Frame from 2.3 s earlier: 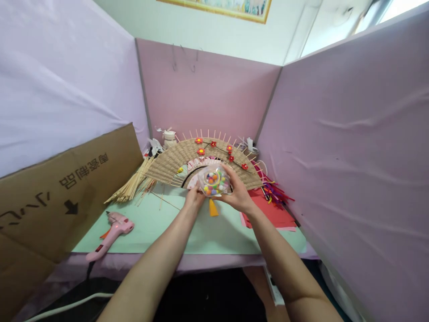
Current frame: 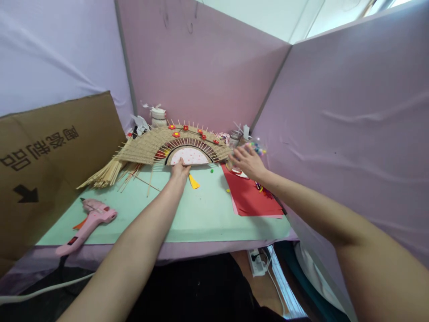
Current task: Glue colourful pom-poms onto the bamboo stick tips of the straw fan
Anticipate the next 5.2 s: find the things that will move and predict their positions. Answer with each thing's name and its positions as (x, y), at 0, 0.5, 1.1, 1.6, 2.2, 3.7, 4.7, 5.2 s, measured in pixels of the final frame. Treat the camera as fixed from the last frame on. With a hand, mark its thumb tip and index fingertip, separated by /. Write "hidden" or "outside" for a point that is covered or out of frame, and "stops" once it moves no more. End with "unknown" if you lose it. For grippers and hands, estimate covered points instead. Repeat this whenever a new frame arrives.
clear plastic pom-pom jar: (248, 155) (248, 157) (239, 160) (234, 158) (234, 160) (232, 159) (232, 157) (230, 155)
left hand: (183, 156)/(180, 155) (181, 157)/(184, 158) (222, 177)/(219, 172) (228, 180)/(227, 168) (218, 179)/(214, 169) (221, 182)/(215, 166) (214, 173)/(214, 162) (227, 176)/(227, 168)
right hand: (239, 160)/(230, 156) (238, 163)/(230, 159) (233, 166)/(224, 158) (228, 166)/(217, 156) (228, 163)/(221, 161) (227, 159)/(242, 153) (239, 146)/(237, 153) (228, 150)/(228, 153)

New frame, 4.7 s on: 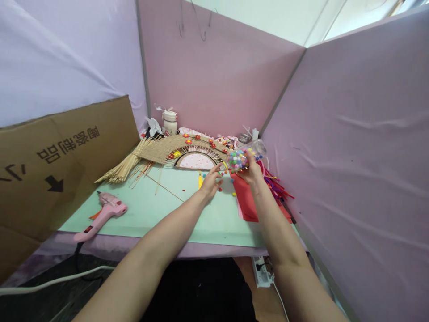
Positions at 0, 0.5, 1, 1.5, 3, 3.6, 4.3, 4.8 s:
clear plastic pom-pom jar: (239, 160) (237, 158) (245, 154) (240, 160) (236, 160) (239, 161) (240, 163) (249, 161)
left hand: (220, 175)/(220, 164) (233, 178)/(233, 171) (223, 176)/(219, 171) (220, 179)/(216, 168) (220, 179)/(217, 167) (238, 198)/(225, 171) (234, 192)/(222, 172) unknown
right hand: (246, 149)/(244, 156) (235, 153)/(234, 156) (235, 157)/(245, 153) (232, 160)/(245, 156) (233, 160)/(246, 157) (239, 160)/(252, 155) (242, 161)/(252, 157) (248, 161)/(257, 156)

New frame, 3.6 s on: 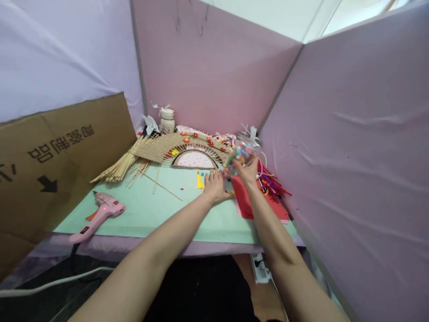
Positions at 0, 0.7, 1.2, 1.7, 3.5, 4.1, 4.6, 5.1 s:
straw fan with red flowers: (190, 150) (190, 150) (190, 150) (190, 150) (190, 145) (197, 127) (197, 130) (195, 131)
clear plastic pom-pom jar: (238, 159) (239, 161) (248, 158) (256, 162) (253, 160) (262, 163) (255, 164) (255, 168)
right hand: (238, 158)/(252, 153) (241, 159)/(252, 155) (247, 158)/(256, 154) (247, 162)/(257, 157) (252, 163)/(263, 159) (253, 163)/(263, 161) (252, 163)/(264, 161) (277, 165)/(263, 164)

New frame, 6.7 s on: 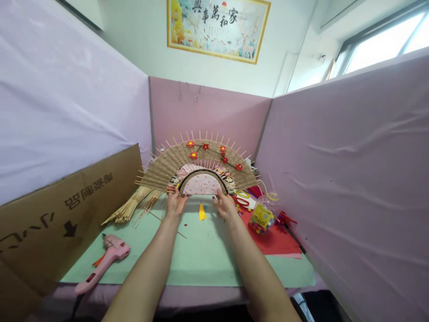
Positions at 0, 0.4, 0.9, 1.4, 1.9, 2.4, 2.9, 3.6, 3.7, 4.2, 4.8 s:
small yellow pom-pom: hidden hidden hidden hidden hidden hidden hidden (212, 132) (205, 125) (200, 132) (200, 169)
left hand: (178, 186)/(176, 183) (186, 186)/(183, 186) (194, 191)/(192, 186) (193, 190)/(191, 187) (198, 191)/(196, 188) (194, 189)/(192, 188) (194, 192)/(192, 191) (194, 192)/(191, 191) (195, 193)/(192, 191) (196, 193)/(193, 191) (197, 194)/(195, 190)
right hand: (216, 190)/(220, 191) (219, 187)/(222, 185) (216, 190)/(219, 188) (211, 195)/(215, 193) (212, 191)/(215, 189) (230, 203)/(226, 202) (223, 209)/(220, 211) (211, 134)/(211, 132) (204, 126)/(204, 124) (200, 131)/(196, 131) (200, 170)/(199, 167)

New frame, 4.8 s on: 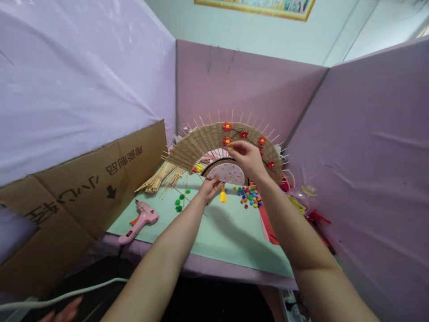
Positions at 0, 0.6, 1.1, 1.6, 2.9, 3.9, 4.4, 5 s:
straw fan with red flowers: (221, 154) (222, 152) (223, 151) (226, 151) (230, 138) (225, 153) (221, 156) (219, 159)
small yellow pom-pom: (229, 148) (257, 132) (251, 108) (250, 166) hidden hidden hidden hidden
left hand: (219, 175)/(218, 171) (219, 174)/(217, 171) (219, 174)/(216, 170) (219, 175)/(218, 171) (224, 154)/(223, 151) (219, 173)/(217, 167) (217, 175)/(214, 170) (217, 173)/(216, 171)
right hand: (230, 150)/(228, 146) (256, 132)/(256, 130) (251, 107)/(249, 106) (251, 164)/(250, 164) (237, 152)/(239, 154) (237, 169)/(241, 173) (247, 136)/(247, 138) (229, 133)/(231, 134)

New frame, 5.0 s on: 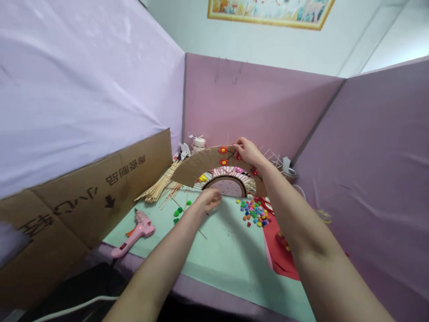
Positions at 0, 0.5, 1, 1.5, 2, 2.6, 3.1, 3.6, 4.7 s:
pink hot glue gun: (137, 232) (141, 230) (163, 205) (188, 179) (202, 172) (200, 163) (209, 153) (212, 155) (214, 154)
left hand: (218, 186)/(219, 184) (140, 237)/(130, 232) unknown
right hand: (233, 145)/(234, 147) (228, 148)/(231, 150) (229, 149)/(231, 151) (229, 147)/(231, 150) (231, 147)/(231, 149) (233, 143)/(233, 148) (237, 138)/(236, 146) stops

